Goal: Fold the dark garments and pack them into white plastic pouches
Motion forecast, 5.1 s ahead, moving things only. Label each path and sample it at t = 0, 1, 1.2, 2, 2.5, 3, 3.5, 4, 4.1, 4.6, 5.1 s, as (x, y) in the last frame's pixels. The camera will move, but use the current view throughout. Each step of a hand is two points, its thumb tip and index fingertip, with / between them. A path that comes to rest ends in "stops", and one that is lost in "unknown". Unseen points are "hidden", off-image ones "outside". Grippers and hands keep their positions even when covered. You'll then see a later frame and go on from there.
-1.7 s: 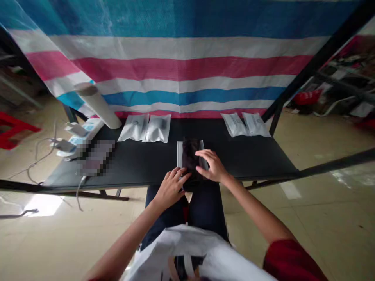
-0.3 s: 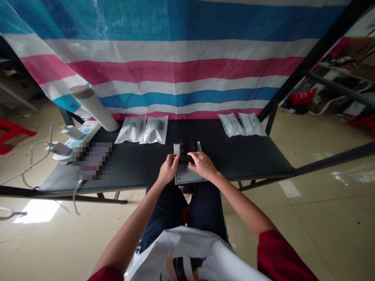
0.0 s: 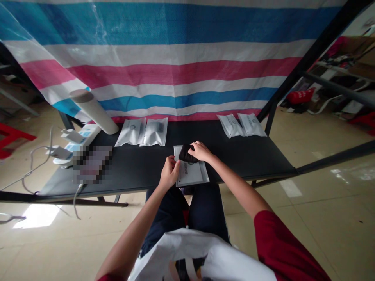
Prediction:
dark garment: (187, 154) (210, 153) (202, 162) (197, 163) hidden hidden hidden hidden hidden hidden hidden
white plastic pouch: (191, 167) (182, 165) (179, 161) (182, 165) (183, 165) (185, 166) (187, 173) (173, 171) (171, 169) (131, 112) (144, 131)
left hand: (179, 161)/(176, 158) (194, 170)/(193, 174) (191, 166)/(191, 170) (194, 165)/(194, 171) (199, 165)/(195, 169) (197, 183)/(198, 183) (201, 192)/(203, 193) (177, 188)/(185, 177) (170, 185)/(182, 175) (137, 132)/(141, 123) (152, 150)/(150, 135)
right hand: (190, 150)/(190, 146) (212, 155)/(206, 152) (206, 162)/(201, 161) (193, 158)/(192, 164) (190, 161)/(188, 166) (198, 184)/(204, 181) (197, 162)/(206, 164) (192, 158)/(196, 158) (201, 154)/(204, 155) (232, 151)/(232, 153) (235, 145)/(235, 146)

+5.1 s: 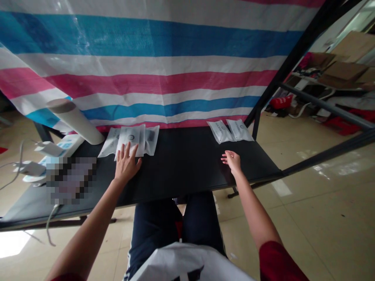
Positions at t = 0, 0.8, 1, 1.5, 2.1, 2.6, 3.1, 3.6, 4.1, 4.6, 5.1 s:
white plastic pouch: (220, 131) (200, 153) (181, 177) (177, 181) (178, 185) (172, 175) (173, 174) (172, 172) (173, 174) stops
dark garment: hidden hidden hidden hidden hidden hidden hidden hidden (195, 163) (191, 164) (179, 168)
left hand: (140, 160)/(138, 145) (144, 164)/(142, 156) (164, 157)/(161, 149) (180, 156)/(179, 161) (181, 159)/(181, 162) (176, 150)/(176, 152) (180, 149)/(180, 148) (175, 166)/(172, 156) (178, 168)/(175, 156) (170, 161)/(170, 156) (159, 170)/(155, 164)
right hand: (224, 151)/(225, 152) (195, 164)/(197, 166) (175, 195)/(177, 198) (165, 222)/(165, 226) (183, 156)/(184, 158) (185, 175)/(185, 180) (188, 186)/(189, 187) (179, 168)/(181, 169) (192, 162)/(192, 162) (193, 159)/(190, 160) (196, 164)/(201, 164)

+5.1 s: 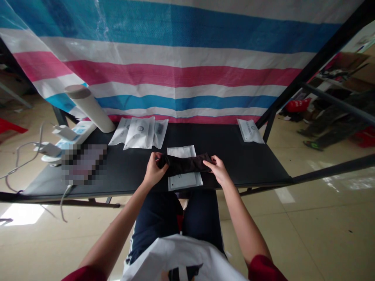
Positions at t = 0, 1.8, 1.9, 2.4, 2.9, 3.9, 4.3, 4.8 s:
dark garment: (185, 164) (174, 175) (173, 175) (175, 167) stops
left hand: (166, 164)/(163, 157) (141, 151)/(142, 153) (148, 154)/(147, 153) (173, 183)/(165, 161) (163, 169)/(159, 160) (126, 163)/(123, 167) stops
right hand: (203, 161)/(208, 161) (203, 170)/(202, 171) (194, 171)/(194, 163) (186, 176)/(196, 156) (213, 157)/(214, 148) (271, 164)/(282, 166) stops

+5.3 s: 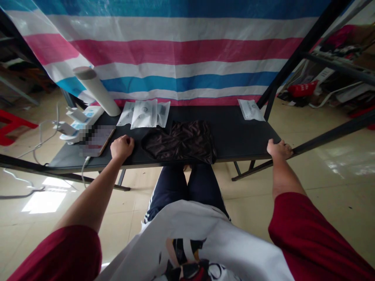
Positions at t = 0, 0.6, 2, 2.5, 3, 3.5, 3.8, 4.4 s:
dark garment: (181, 141) (181, 141) (181, 141) (182, 143) (192, 141) (189, 145) (189, 150) (189, 143)
left hand: (133, 139)/(130, 142) (133, 139)/(131, 143) (132, 136)/(131, 143) (148, 143)/(144, 148) (178, 129)/(178, 129) (177, 171)/(183, 151) (165, 170)/(176, 155) (168, 141)/(166, 143)
right hand: (271, 140)/(282, 143) (271, 140)/(282, 142) (271, 140)/(282, 142) (271, 140)/(282, 142) (272, 140)/(282, 141) (206, 169)/(202, 147) (215, 164)/(204, 154) (209, 138)/(211, 139)

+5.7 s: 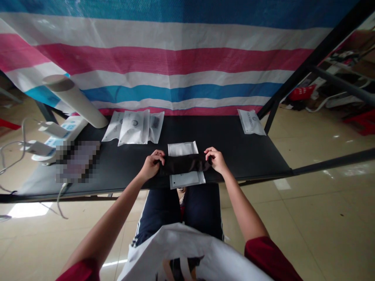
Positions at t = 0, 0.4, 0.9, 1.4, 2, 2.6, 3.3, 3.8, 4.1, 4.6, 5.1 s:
white plastic pouch: (186, 178) (186, 178) (186, 178) (186, 178) (186, 178) (186, 178) (186, 178) (186, 178) (186, 178) (186, 178) (178, 163)
dark garment: (185, 163) (184, 163) (183, 158) (183, 159) (183, 162) (182, 165) (180, 157) (181, 150) (181, 148) (182, 148) (200, 143)
left hand: (158, 166)/(163, 166) (163, 166)/(164, 164) (165, 160)/(163, 155) (185, 187)/(186, 180) (176, 190)/(183, 175) (177, 181)/(178, 178) (177, 162)/(175, 170) (174, 163)/(172, 157) (176, 165)/(173, 159) (178, 170)/(177, 166) (188, 162)/(183, 167)
right hand: (208, 158)/(205, 161) (205, 158)/(206, 157) (205, 154)/(204, 150) (182, 138)/(183, 131) (187, 154)/(185, 147) (185, 191)/(184, 173) (186, 175)/(179, 166) (183, 151)/(181, 146) (181, 148)/(182, 139) (181, 151)/(181, 147) (197, 145)/(198, 146)

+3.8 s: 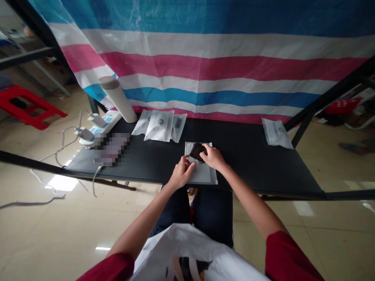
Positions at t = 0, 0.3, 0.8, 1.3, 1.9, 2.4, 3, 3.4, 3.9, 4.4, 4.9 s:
white plastic pouch: (202, 167) (202, 167) (202, 167) (196, 164) (191, 165) (192, 166) (202, 165) (205, 164) (206, 164) (198, 182) (148, 172)
dark garment: (198, 152) (198, 149) (199, 150) (218, 147) (220, 162) (216, 165) (212, 165) hidden hidden hidden hidden
left hand: (194, 163)/(191, 157) (195, 166)/(193, 159) (196, 171)/(196, 167) (207, 164)/(201, 168) (212, 166)/(201, 167) (206, 164)/(204, 167) (210, 164)/(210, 168) (216, 166)/(213, 167) (214, 181)/(214, 183) (210, 202)/(210, 205) (156, 192)/(160, 192)
right hand: (202, 153)/(201, 147) (201, 150)/(202, 141) (200, 153)/(200, 148) (218, 149)/(218, 150) (223, 160)/(221, 162) (219, 163)/(217, 165) (208, 160)/(210, 165) (211, 161)/(211, 161) (215, 182)/(221, 181) (207, 162)/(214, 165) (174, 151)/(177, 154)

